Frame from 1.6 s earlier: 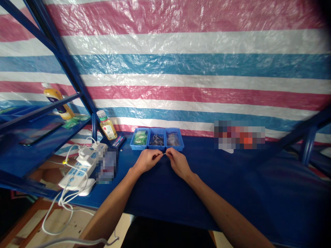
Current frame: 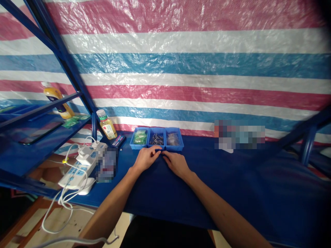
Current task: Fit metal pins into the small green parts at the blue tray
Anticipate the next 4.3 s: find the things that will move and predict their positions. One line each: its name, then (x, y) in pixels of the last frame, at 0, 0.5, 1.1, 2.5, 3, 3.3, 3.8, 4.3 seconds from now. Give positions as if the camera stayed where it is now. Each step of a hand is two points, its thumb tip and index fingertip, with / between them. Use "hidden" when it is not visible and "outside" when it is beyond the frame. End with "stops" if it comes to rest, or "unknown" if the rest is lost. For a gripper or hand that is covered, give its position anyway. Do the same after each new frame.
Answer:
left hand: (160, 152)/(162, 149) (162, 159)/(162, 159) (163, 157)/(162, 159) (162, 158)/(160, 162) (162, 158)/(162, 161) (163, 157)/(162, 160) stops
right hand: (165, 157)/(161, 154) (165, 157)/(164, 158) (166, 156)/(164, 157) (166, 157)/(163, 158) (165, 156)/(164, 159) (166, 155)/(164, 157) (166, 155)/(164, 157) (168, 153)/(167, 158)

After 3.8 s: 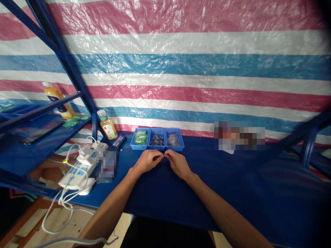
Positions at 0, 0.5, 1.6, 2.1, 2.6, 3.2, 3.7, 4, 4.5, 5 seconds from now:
left hand: (164, 157)/(163, 159) (163, 157)/(164, 158) (162, 155)/(162, 158) (162, 155)/(162, 158) (162, 155)/(162, 158) (156, 147)/(156, 142) (161, 152)/(164, 150) (161, 153)/(164, 151) (169, 129)/(170, 121) (178, 134)/(181, 128)
right hand: (166, 155)/(164, 158) (168, 154)/(167, 158) (168, 155)/(165, 154) (169, 153)/(168, 157) (170, 151)/(171, 158) (171, 151)/(169, 151) (175, 147)/(174, 149) (175, 149)/(176, 152) (175, 154)/(176, 158) (171, 152)/(177, 159)

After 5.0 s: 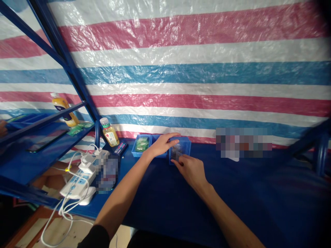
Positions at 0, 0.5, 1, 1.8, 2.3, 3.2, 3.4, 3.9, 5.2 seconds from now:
bunch of clear plastic bags: (177, 152) hidden hidden (172, 172) (177, 172) (172, 179) (173, 180) (175, 179) (168, 187)
left hand: (179, 141)/(183, 135) (179, 142)/(181, 134) (180, 143)/(182, 136) (181, 131)/(180, 136) (175, 138)/(177, 134) (158, 156)/(162, 156) (159, 157)/(163, 157) (160, 156)/(164, 156) (162, 151)/(164, 146)
right hand: (173, 160)/(180, 166) (165, 167)/(169, 151) (166, 167)/(169, 160) (170, 160)/(172, 159) (180, 155)/(176, 153) (163, 171)/(161, 168) (165, 171)/(164, 165) (170, 171)/(167, 171) (169, 163)/(163, 158)

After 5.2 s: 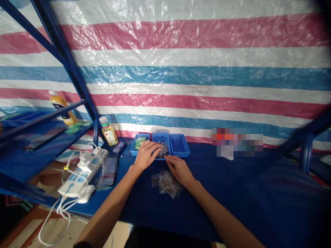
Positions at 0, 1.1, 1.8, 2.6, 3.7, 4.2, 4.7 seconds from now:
pile of metal pins: (162, 149) (157, 159) (156, 167) (158, 167) (168, 164) stops
left hand: (160, 150)/(163, 145) (159, 145)/(155, 136) (163, 149)/(158, 137) (160, 135)/(158, 132) (162, 143)/(166, 140) (156, 138)/(160, 135) (137, 136)/(137, 138)
right hand: (167, 162)/(162, 157) (160, 172)/(156, 156) (159, 174)/(155, 162) (159, 175)/(156, 163) (183, 150)/(183, 144) (182, 150)/(185, 141) (184, 149)/(187, 142)

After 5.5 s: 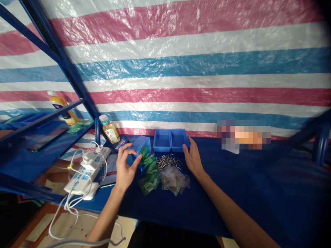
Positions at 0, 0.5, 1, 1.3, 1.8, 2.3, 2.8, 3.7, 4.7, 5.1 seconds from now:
blue plastic tray: (140, 149) (149, 154) (139, 138) (144, 138) stops
small green bag of pins: hidden hidden (146, 151) (146, 151) (146, 151) (146, 151) (146, 151) (170, 156) (170, 152) (171, 155)
left hand: (139, 156)/(135, 155) (148, 165)/(147, 165) (133, 129)/(132, 128) (139, 128)/(139, 128) (140, 138)/(140, 133) (142, 142)/(142, 137) (144, 148)/(145, 148) (169, 156)/(167, 156) (167, 156)/(164, 162) (169, 158)/(166, 161)
right hand: (185, 146)/(188, 137) (182, 147)/(184, 138) (183, 147)/(185, 138) (183, 147)/(185, 138) (184, 146)/(186, 137) (184, 147)/(186, 137) (183, 146)/(186, 137) (169, 160)/(172, 163) (172, 155)/(173, 156) (175, 152)/(176, 159)

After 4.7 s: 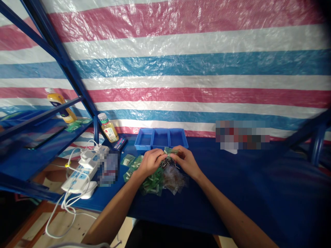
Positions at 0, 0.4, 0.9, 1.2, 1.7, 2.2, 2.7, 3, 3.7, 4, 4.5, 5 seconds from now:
left hand: (166, 155)/(163, 161) (168, 157)/(165, 160) (167, 156)/(161, 160) (167, 156)/(162, 160) (168, 158)/(162, 161) (168, 157)/(160, 161) (167, 155)/(163, 158) (165, 152)/(163, 157) (168, 156)/(164, 155) (166, 158)/(170, 147) (166, 156)/(167, 155) (167, 157)/(166, 159)
right hand: (171, 155)/(172, 155) (174, 151)/(175, 158) (170, 155)/(170, 157) (169, 156)/(172, 160) (169, 156)/(170, 158) (169, 157)/(169, 158) (172, 154)/(174, 158) (171, 155)/(174, 159) (171, 155)/(172, 156) (173, 152)/(175, 145) (172, 155)/(172, 155) (172, 154)/(173, 157)

